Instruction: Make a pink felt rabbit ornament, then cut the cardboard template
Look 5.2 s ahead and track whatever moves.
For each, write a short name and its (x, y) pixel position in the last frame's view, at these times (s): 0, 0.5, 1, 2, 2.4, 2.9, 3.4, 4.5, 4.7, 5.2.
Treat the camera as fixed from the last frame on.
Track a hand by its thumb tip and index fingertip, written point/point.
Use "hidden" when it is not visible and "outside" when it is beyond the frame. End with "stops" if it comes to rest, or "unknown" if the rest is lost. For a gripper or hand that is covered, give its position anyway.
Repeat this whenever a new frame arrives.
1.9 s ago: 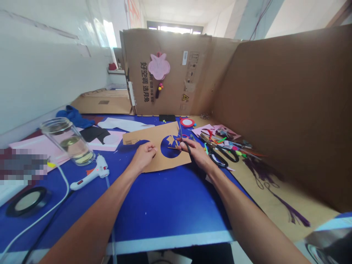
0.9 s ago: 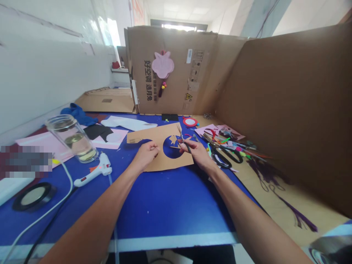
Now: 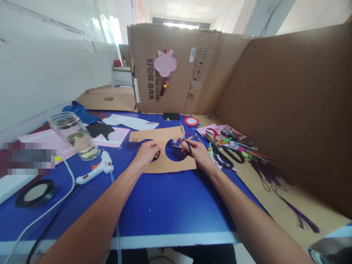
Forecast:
brown cardboard template with round cutouts: (162, 148) (160, 146) (158, 144) (157, 143) (159, 144) (160, 144) (160, 144) (162, 147) stops
left hand: (164, 146)/(159, 150) (161, 145)/(157, 149) (159, 142)/(155, 146) (159, 140)/(155, 145) (161, 142)/(157, 146) (160, 142)/(158, 147) (161, 142)/(158, 146) (163, 144)/(158, 149) stops
right hand: (180, 144)/(180, 146) (179, 144)/(178, 146) (180, 145)/(178, 144) (180, 152)/(175, 145) (178, 148)/(175, 144) (179, 147)/(175, 145) (178, 147)/(175, 145) (179, 146)/(176, 144) stops

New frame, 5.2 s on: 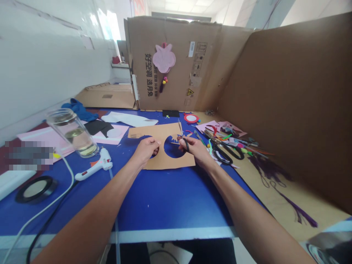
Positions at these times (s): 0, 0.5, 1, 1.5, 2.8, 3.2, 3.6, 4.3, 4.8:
brown cardboard template with round cutouts: (162, 144) (160, 144) (153, 138) (152, 138) (169, 148) (176, 141) (181, 135) (184, 130) (180, 135)
small black-handled scissors: (183, 137) (182, 137) (186, 138) (189, 136) (197, 131) (207, 128) (215, 125) stops
left hand: (163, 142)/(158, 147) (161, 142)/(157, 146) (153, 136)/(151, 140) (152, 137)/(150, 140) (162, 146)/(165, 146) (159, 141)/(159, 144) (175, 155)/(176, 157) (173, 147)/(171, 146) (172, 145)/(173, 137)
right hand: (178, 140)/(176, 141) (177, 142)/(177, 144) (180, 143)/(180, 141) (184, 138)/(182, 138) (187, 136)/(193, 129) (198, 130)/(203, 126) (206, 125)/(211, 123) (210, 121)/(210, 128) (205, 124)/(211, 126)

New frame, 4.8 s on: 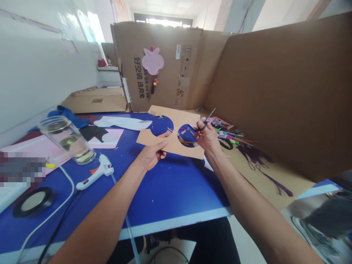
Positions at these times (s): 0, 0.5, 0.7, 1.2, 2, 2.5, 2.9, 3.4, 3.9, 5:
brown cardboard template with round cutouts: (175, 133) (178, 132) (174, 133) (165, 136) (135, 128) (132, 128) (135, 129) stops
small black-handled scissors: (205, 122) (207, 123) (202, 124) (194, 124) (183, 137) (181, 140) (178, 139) stops
left hand: (170, 143)/(169, 135) (146, 132)/(142, 128) (157, 136)/(155, 132) (164, 141)/(162, 146) (141, 129)/(139, 135) (139, 128)/(136, 133) (142, 129)/(138, 135) (141, 131)/(139, 135) stops
right hand: (197, 121)/(202, 122) (199, 121)/(204, 121) (195, 122)/(200, 121) (187, 125)/(190, 121) (181, 145)/(178, 138) (179, 147)/(176, 140) (176, 148)/(174, 140) (176, 149)/(175, 140) (175, 148)/(173, 143) (176, 147)/(172, 142)

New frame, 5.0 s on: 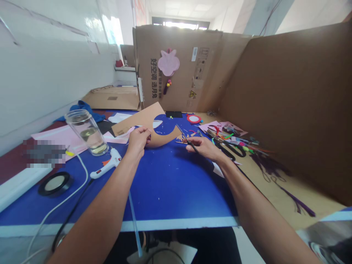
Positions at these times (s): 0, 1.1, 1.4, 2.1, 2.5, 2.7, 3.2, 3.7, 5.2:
brown cardboard template with round cutouts: (149, 127) (152, 126) (153, 127) (155, 127) (155, 127) (155, 127) (162, 128) (160, 133) (179, 131)
small black-handled scissors: (187, 140) (198, 139) (194, 140) (191, 139) (190, 139) (191, 143) (192, 143) (194, 143) hidden
left hand: (153, 131)/(150, 134) (156, 129)/(154, 133) (156, 130)/(155, 133) (158, 130)/(157, 134) (158, 131)/(157, 135) (158, 131)/(158, 135) (164, 130)/(161, 132) (169, 135)/(169, 133) (167, 138)/(165, 135)
right hand: (185, 148)/(181, 143) (189, 141)/(192, 138) (186, 146)/(188, 141) (188, 144)/(186, 137) (191, 145)/(190, 143) (192, 144)/(190, 142) (183, 139)/(180, 140) (174, 145)/(170, 149) (197, 131)/(195, 129)

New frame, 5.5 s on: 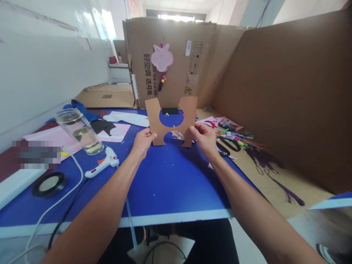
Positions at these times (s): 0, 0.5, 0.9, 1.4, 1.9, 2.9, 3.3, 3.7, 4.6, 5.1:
brown cardboard template with round cutouts: (172, 128) (169, 128) (166, 128) (166, 128) (164, 129) (167, 131) (167, 131) (164, 134) stops
right hand: (190, 128)/(188, 126) (182, 136)/(181, 137) (180, 138)/(179, 140) (178, 141)/(178, 143) (179, 135)/(181, 138) (178, 136)/(182, 137) (178, 136)/(182, 138) (176, 139)/(181, 140) stops

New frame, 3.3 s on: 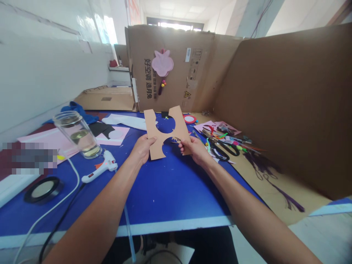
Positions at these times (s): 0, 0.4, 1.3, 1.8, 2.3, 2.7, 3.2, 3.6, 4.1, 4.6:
right hand: (179, 140)/(182, 142) (177, 143)/(181, 144) (176, 142)/(179, 143) (176, 143)/(179, 144) (176, 144)/(179, 144) (176, 143)/(180, 144) (176, 142)/(181, 143) (176, 142)/(181, 143) (176, 142)/(177, 144) (174, 145)/(175, 147)

